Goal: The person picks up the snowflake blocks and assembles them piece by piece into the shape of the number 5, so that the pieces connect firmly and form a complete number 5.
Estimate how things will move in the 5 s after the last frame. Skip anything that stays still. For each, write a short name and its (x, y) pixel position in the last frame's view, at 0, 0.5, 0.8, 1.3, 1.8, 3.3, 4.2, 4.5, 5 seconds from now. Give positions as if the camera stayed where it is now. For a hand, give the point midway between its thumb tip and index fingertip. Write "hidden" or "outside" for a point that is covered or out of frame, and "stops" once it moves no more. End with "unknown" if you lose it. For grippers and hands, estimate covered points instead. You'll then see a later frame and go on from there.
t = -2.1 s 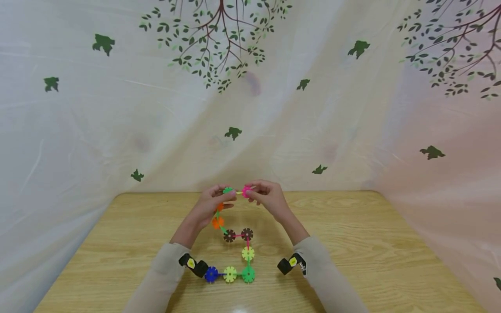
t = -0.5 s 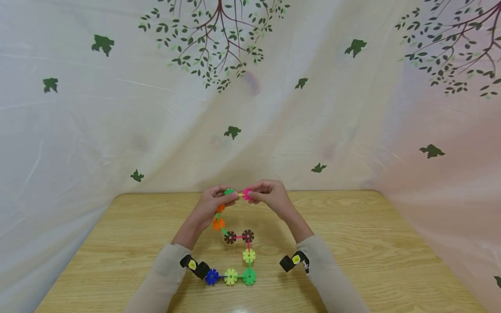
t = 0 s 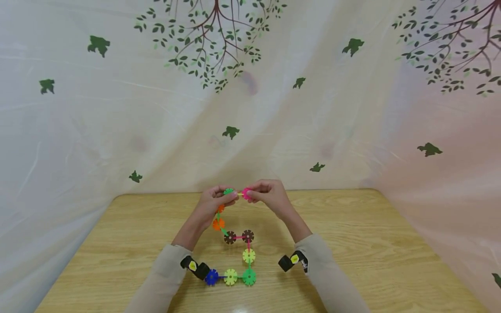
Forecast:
colorful snowflake block number 5: (231, 237) (231, 236) (232, 236) (232, 237) (232, 239) (241, 226) (244, 231) (242, 235) (240, 236)
left hand: (236, 193) (236, 192) (236, 193) (237, 194) (239, 196) (219, 247) (216, 251) (212, 248) (211, 231)
right hand: (248, 191) (247, 191) (246, 191) (247, 192) (249, 194) (260, 184) (268, 193) (273, 202) (281, 217)

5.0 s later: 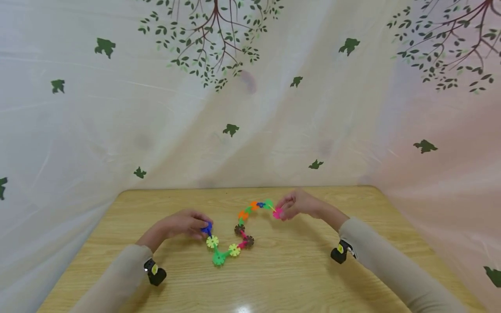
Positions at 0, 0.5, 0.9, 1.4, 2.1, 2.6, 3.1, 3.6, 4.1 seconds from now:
left hand: (211, 225) (211, 212) (213, 207) (213, 207) (213, 207) (208, 207) (203, 222) (204, 229) (205, 232)
right hand: (279, 213) (282, 225) (281, 235) (279, 238) (280, 238) (282, 235) (276, 212) (266, 211) (265, 214)

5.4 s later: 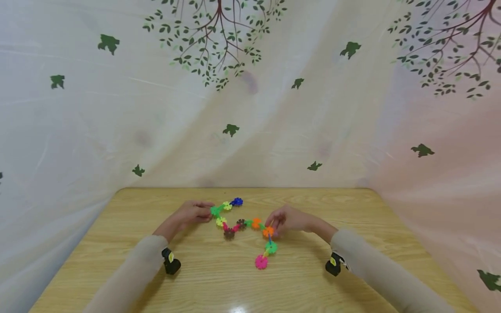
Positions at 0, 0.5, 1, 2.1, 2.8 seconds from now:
left hand: (213, 208) (220, 205) (221, 204) (225, 204) (225, 203)
right hand: (271, 231) (270, 240) (268, 243) (264, 247) (263, 245)

